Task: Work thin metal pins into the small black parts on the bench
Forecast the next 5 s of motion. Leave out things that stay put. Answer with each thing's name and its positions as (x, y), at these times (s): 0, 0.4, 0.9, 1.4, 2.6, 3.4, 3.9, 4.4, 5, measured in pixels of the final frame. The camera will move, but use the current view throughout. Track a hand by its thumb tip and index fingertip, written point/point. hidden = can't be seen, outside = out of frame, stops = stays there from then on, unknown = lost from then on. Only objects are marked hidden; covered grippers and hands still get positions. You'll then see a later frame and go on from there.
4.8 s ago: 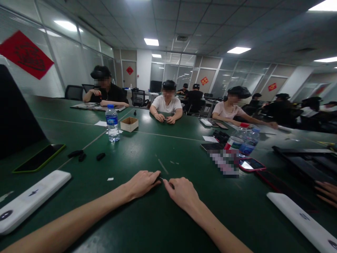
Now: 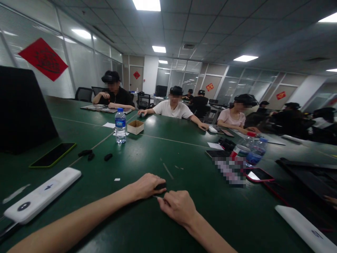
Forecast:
small black oblong part: (160, 186) (160, 185) (160, 185) (160, 186) (162, 184) (162, 178) stops
thin metal pin: (157, 197) (169, 187) (168, 187) (168, 187) (170, 184) stops
left hand: (166, 191)/(163, 189) (166, 190)/(168, 184) (166, 191)/(168, 184) (166, 190)/(169, 181) (164, 193)/(169, 178) (164, 183)/(165, 177) (163, 182)/(164, 178) (162, 183)/(165, 175) (163, 182)/(164, 178)
right hand: (166, 194)/(171, 200) (173, 188)/(179, 194) (171, 188)/(177, 194) (171, 188)/(176, 194) (173, 186)/(179, 194) stops

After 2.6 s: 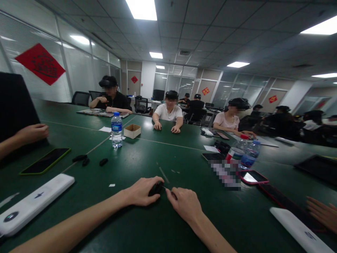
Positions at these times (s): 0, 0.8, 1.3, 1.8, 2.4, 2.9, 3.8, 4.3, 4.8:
small black oblong part: (157, 188) (157, 182) (155, 182) (155, 183) stops
left hand: (159, 197)/(164, 182) (159, 187)/(160, 181) (158, 186)/(159, 182) (157, 187)/(160, 179) (158, 186)/(159, 182) (152, 185)/(157, 186) (151, 185)/(155, 187) (150, 184)/(152, 186) (151, 187)/(157, 187)

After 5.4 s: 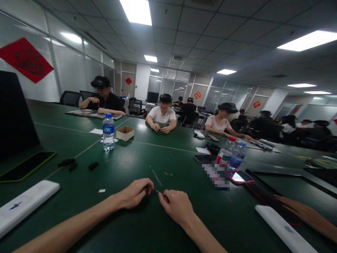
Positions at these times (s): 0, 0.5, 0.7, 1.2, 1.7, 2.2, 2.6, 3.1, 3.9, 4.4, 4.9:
left hand: (145, 190)/(152, 190) (143, 191)/(149, 192) (143, 191)/(148, 193) (143, 192)/(149, 193) (151, 192)/(154, 185) (152, 192)/(157, 188) (151, 189)/(155, 188) (149, 193)/(153, 189) (151, 192)/(157, 186) (151, 199)/(153, 188) (153, 196)/(155, 188)

